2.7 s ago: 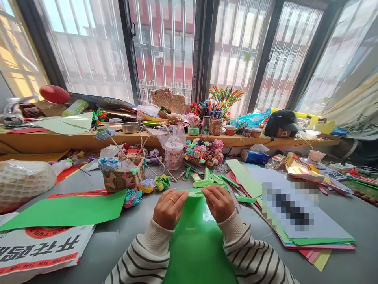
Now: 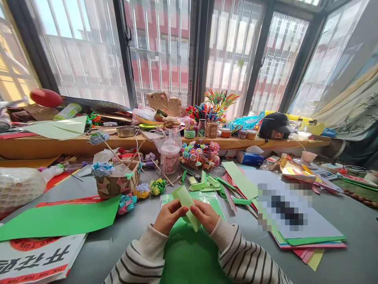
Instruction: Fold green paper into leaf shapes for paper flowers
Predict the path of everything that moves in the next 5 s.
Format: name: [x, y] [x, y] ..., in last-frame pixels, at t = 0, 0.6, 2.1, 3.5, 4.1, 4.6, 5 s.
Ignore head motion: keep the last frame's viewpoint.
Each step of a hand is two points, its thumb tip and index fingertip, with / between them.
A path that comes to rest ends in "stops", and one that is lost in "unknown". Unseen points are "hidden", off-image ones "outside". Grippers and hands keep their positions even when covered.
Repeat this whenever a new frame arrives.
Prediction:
small light green paper sheet: [188, 207] [189, 204] [191, 209] [192, 229] stops
left hand: [189, 208]/[192, 204] [188, 204]/[188, 203] [170, 193]/[171, 192] [191, 206]/[191, 207] stops
right hand: [192, 206]/[181, 204] [194, 204]/[189, 208] [202, 192]/[201, 194] [194, 205]/[192, 210] [195, 205]/[192, 209] unknown

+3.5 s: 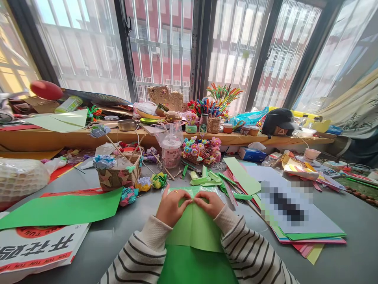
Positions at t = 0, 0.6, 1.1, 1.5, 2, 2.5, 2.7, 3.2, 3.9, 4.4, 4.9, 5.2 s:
small light green paper sheet: [193, 222] [193, 222] [192, 221] [192, 222] [192, 222] [189, 212] [180, 191] [187, 196] [196, 213] [193, 222] [192, 221] [190, 213]
left hand: [191, 200]/[191, 201] [191, 200]/[191, 201] [191, 199]/[191, 200] [191, 200]/[191, 201] [191, 200]/[191, 201] [185, 194]/[184, 194] [167, 182]/[165, 182] [179, 189]/[177, 187] [189, 192]/[194, 178] [191, 200]/[192, 202] [191, 198]/[192, 200] [186, 191]/[187, 194]

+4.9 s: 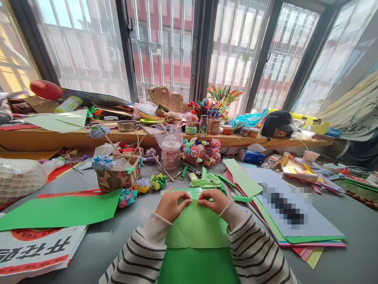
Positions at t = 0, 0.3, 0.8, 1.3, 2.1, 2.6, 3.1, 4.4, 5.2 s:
small light green paper sheet: [191, 223] [189, 215] [191, 219] [191, 222] [193, 220] [192, 223] stops
left hand: [190, 200]/[191, 202] [185, 193]/[186, 196] [190, 197]/[190, 197] [190, 198]/[189, 201] [190, 197]/[190, 200] [191, 197]/[190, 201] stops
right hand: [199, 202]/[198, 205] [208, 190]/[206, 183] [194, 197]/[192, 199] [192, 198]/[191, 201] [194, 196]/[193, 201] [194, 198]/[193, 202] [194, 198]/[193, 202] [195, 200]/[193, 204] [194, 201]/[194, 204]

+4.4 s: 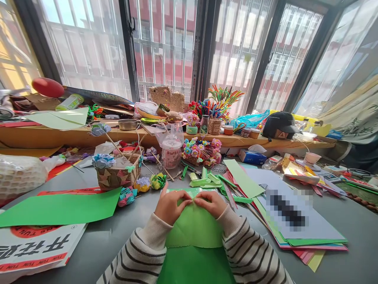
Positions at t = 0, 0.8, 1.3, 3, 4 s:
small light green paper sheet: [193, 223] [193, 224] [193, 223] [190, 199] [191, 198]
left hand: [192, 200]/[191, 203] [191, 200]/[190, 203] [192, 200]/[191, 202] [168, 186]/[166, 185] [169, 186]/[166, 186]

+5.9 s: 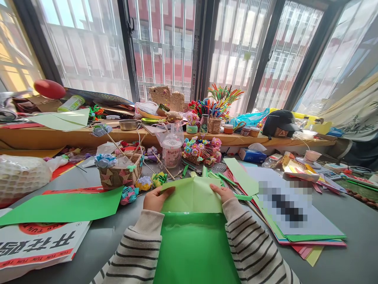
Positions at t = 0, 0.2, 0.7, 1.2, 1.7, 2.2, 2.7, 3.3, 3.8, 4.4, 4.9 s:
small light green paper sheet: [193, 196] [193, 196] [192, 194] [192, 194] [190, 191] [190, 187] [191, 187] [191, 189] stops

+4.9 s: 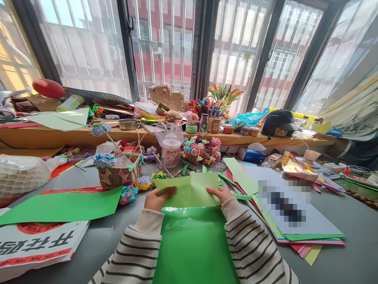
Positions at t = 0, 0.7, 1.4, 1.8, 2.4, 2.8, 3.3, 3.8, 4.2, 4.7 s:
small light green paper sheet: [191, 191] [190, 184] [190, 190] [192, 194] [192, 185] [191, 189] [194, 186] [193, 190] [193, 189] [191, 183]
left hand: [175, 189]/[172, 187] [176, 191]/[173, 189] [170, 180]/[174, 179] [189, 192]/[193, 185] [182, 192]/[187, 189] [186, 195]/[191, 192] [182, 192]/[187, 190] [185, 194]/[191, 192] [184, 194]/[189, 191] [176, 188]/[176, 185]

